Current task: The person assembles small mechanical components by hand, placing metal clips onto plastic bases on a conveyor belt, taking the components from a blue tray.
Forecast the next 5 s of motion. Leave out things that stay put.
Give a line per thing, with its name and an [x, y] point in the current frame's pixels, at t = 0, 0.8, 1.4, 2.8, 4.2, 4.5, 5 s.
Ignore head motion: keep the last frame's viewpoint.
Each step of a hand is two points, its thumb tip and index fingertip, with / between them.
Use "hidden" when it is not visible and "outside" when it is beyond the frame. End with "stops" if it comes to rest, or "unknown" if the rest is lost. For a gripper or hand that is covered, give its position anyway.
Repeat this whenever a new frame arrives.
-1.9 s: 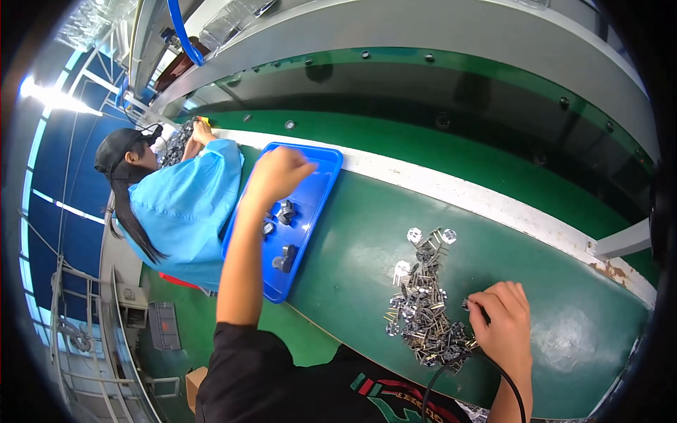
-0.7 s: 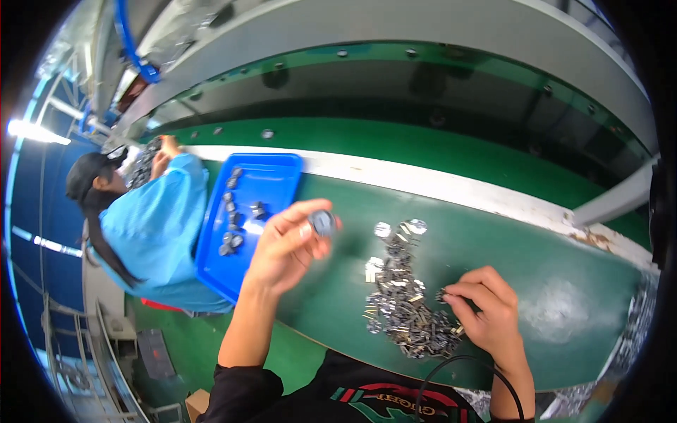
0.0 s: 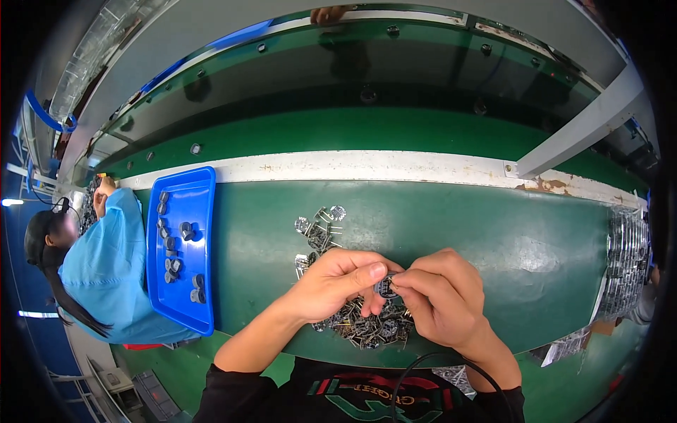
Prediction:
gray round plastic base: [385, 286] [384, 276] [336, 118] [426, 97] stops
pronged metal clip: [390, 283] [387, 274] [340, 117] [427, 94] stops
gray round plastic base: [196, 149] [196, 149] [196, 149] [339, 241] [327, 189] [295, 111] [317, 97]
pronged metal clip: hidden hidden hidden [388, 264] [330, 188] [296, 110] [316, 93]
gray round plastic base: hidden hidden [201, 142] [201, 142] [201, 142] [201, 142] [236, 135]
left hand: [379, 259]/[401, 274] [382, 255]/[403, 266] [336, 116]/[332, 113] [364, 268]/[370, 229] [335, 197]/[340, 176] [301, 104]/[296, 102] [216, 140]/[209, 138]
right hand: [397, 286]/[401, 276] [398, 270]/[398, 263] [398, 300]/[387, 295] [398, 270]/[394, 260] [398, 277]/[392, 270] [368, 295]/[359, 291] [400, 283]/[387, 276]

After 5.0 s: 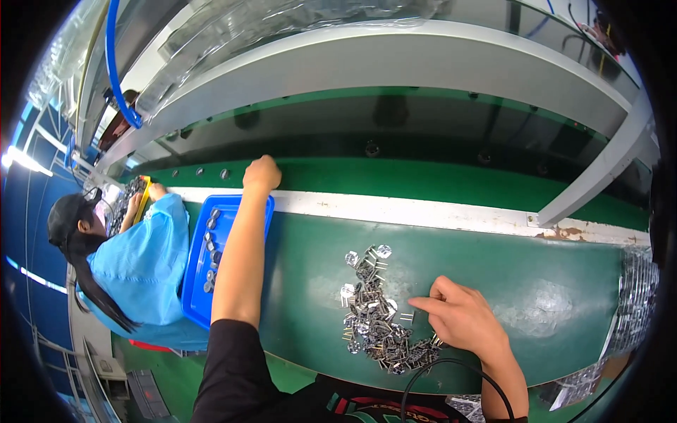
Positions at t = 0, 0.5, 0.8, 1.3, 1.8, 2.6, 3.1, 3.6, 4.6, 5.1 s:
gray round plastic base: [299, 169] [338, 170] [397, 209] [427, 288] [386, 200] [371, 148] stops
pronged metal clip: hidden hidden [451, 285] [432, 283] [387, 200] [371, 145] stops
gray round plastic base: [224, 173] [224, 173] [224, 173] [224, 173] [224, 173] [269, 172] [408, 257] [422, 286] [368, 164] [354, 167]
pronged metal clip: hidden hidden hidden hidden hidden hidden [434, 289] [429, 288] [372, 164] [353, 164]
left hand: [274, 170]/[267, 167] [336, 176]/[335, 163] [390, 220]/[389, 199] [425, 314]/[435, 285] [378, 205]/[381, 194] [269, 176]/[265, 166] [394, 278]/[402, 246] [421, 316]/[418, 289] [357, 161]/[352, 156] [246, 235]/[234, 226]
right hand: [432, 314]/[422, 307] [432, 296]/[437, 295] [440, 292]/[444, 284] [433, 301]/[436, 293] [411, 318]/[416, 308] [433, 315]/[428, 312] [430, 296]/[434, 293] [433, 299]/[438, 291] [445, 333]/[438, 321] [459, 306]/[448, 299]

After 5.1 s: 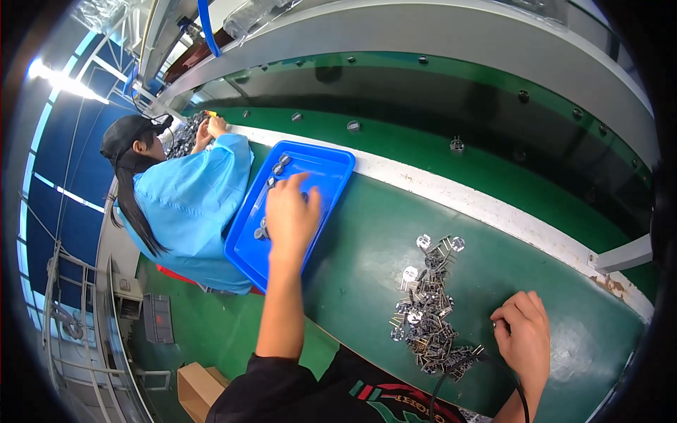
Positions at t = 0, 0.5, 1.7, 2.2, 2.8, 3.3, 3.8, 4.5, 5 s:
gray round plastic base: hidden hidden [494, 303] [499, 292] [493, 137] [529, 151] stops
pronged metal clip: hidden [496, 306] [503, 303] [503, 294] [495, 137] [529, 148] stops
gray round plastic base: [353, 126] [353, 126] [353, 126] [353, 126] [353, 126] [442, 153] [513, 284] [513, 288] [464, 150]
pronged metal clip: hidden hidden hidden hidden hidden [500, 306] [503, 298] [497, 298] [462, 149]
left hand: [315, 189]/[303, 178] [313, 205]/[311, 193] [486, 320]/[497, 294] [485, 304]/[500, 284] [475, 129]/[470, 126] [436, 159]/[436, 147] [480, 306]/[502, 278] [483, 319]/[503, 287] [462, 148]/[464, 136]
right hand: [506, 322]/[499, 312] [512, 310]/[507, 303] [494, 307]/[505, 303] [502, 303]/[507, 290] [489, 314]/[489, 308] [488, 309]/[493, 305] [496, 303]/[506, 295] [492, 309]/[498, 295] [451, 316]/[446, 296]

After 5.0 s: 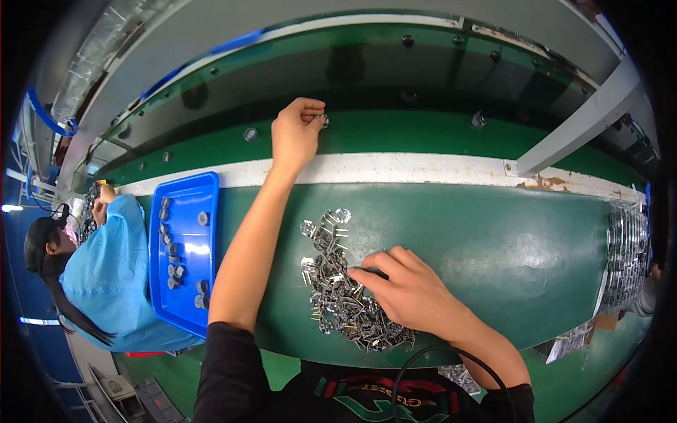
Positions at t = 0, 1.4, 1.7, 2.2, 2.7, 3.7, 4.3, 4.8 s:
gray round plastic base: [322, 121] [452, 111] stops
pronged metal clip: [325, 119] [452, 108] stops
gray round plastic base: [251, 134] [393, 260] [390, 261] [383, 253] [302, 110] [360, 106] stops
pronged metal clip: hidden [398, 258] [396, 263] [387, 254] [304, 109] [360, 103] stops
gray round plastic base: [167, 157] [167, 157] [167, 157] [167, 157] [167, 157] [354, 214] [394, 267] [357, 204]
pronged metal clip: hidden hidden hidden hidden hidden [404, 267] [403, 276] [355, 207]
left hand: [323, 118]/[322, 106] [394, 282]/[406, 249] [394, 285]/[405, 250] [384, 271]/[395, 243] [303, 108]/[299, 105] [348, 224]/[359, 197] [391, 293]/[403, 254] [337, 210]/[341, 188]
right hand: [374, 289]/[356, 273] [403, 265]/[408, 258] [401, 266]/[406, 258] [398, 266]/[398, 253] [394, 292]/[397, 286] [406, 270]/[405, 256] [406, 278]/[408, 267] [436, 287]/[422, 278]

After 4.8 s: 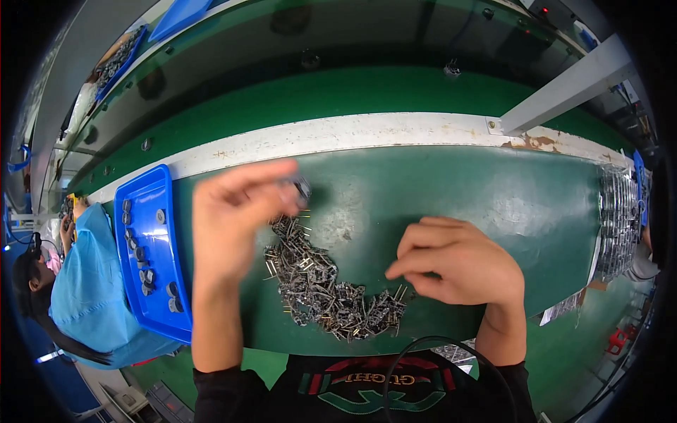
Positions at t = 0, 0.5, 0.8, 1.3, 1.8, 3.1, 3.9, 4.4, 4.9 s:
gray round plastic base: [297, 191] [229, 96] [493, 67] stops
pronged metal clip: [301, 190] [235, 92] [493, 64] stops
gray round plastic base: [161, 216] [161, 216] [169, 216] [207, 217] [369, 249] [369, 262] [263, 63] [350, 16] [350, 16]
pronged metal clip: hidden hidden [376, 246] [378, 265] [397, 254] [374, 260] [268, 58] [352, 13] [352, 13]
gray round plastic base: [146, 144] [146, 144] [146, 144] [146, 144] [146, 144] [146, 144] [146, 144] [146, 144] [322, 217]
left hand: [286, 193]/[288, 165] [232, 91]/[221, 90] [151, 207]/[139, 202] [220, 230]/[212, 188] [353, 256]/[375, 218] [364, 252]/[392, 233] [274, 71]/[267, 64] [255, 78]/[236, 74] [326, 239]/[326, 193]
right hand: [416, 269]/[398, 261] [403, 283]/[397, 277] [394, 254]/[388, 248] [386, 254]/[386, 239] [403, 256]/[411, 248] [388, 267]/[379, 257] [369, 296]/[366, 289] [372, 283]/[370, 273] [378, 246]/[380, 229]

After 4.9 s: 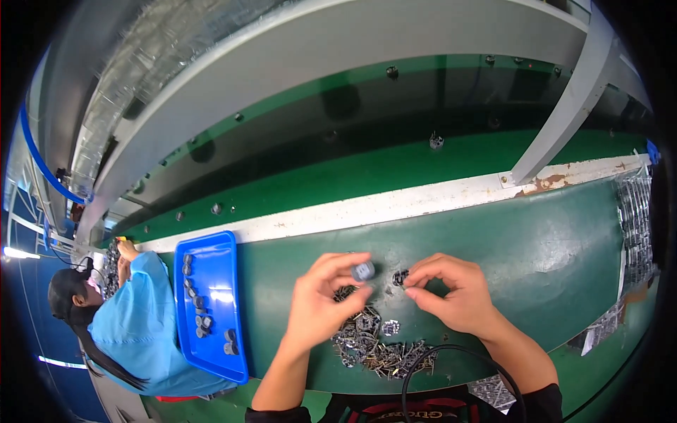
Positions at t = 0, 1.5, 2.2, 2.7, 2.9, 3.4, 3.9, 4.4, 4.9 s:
gray round plastic base: [364, 271] [370, 294] [345, 302] [321, 284] [320, 264] [298, 205] [282, 156] stops
pronged metal clip: [400, 278] [382, 295] [314, 302] [315, 280] [316, 262] [296, 200] [282, 153] stops
gray round plastic base: [217, 209] [217, 209] [217, 209] [217, 209] [217, 209] [217, 209] [286, 191] [328, 262] [358, 296]
pronged metal clip: hidden hidden hidden hidden hidden [399, 319] [407, 294] [405, 307] [394, 301]
left hand: [368, 292]/[367, 255] [379, 289]/[378, 265] [391, 317]/[390, 280] [384, 315]/[383, 284] [354, 277]/[356, 260] [280, 163]/[277, 160] [307, 200]/[302, 188] [367, 286]/[367, 254] [388, 318]/[397, 283]
right hand: [409, 294]/[410, 281] [387, 273]/[386, 253] [395, 299]/[391, 292] [391, 299]/[383, 286] [404, 301]/[399, 275] [405, 321]/[400, 315] [417, 293]/[417, 286] [411, 306]/[411, 296] [404, 300]/[400, 290]

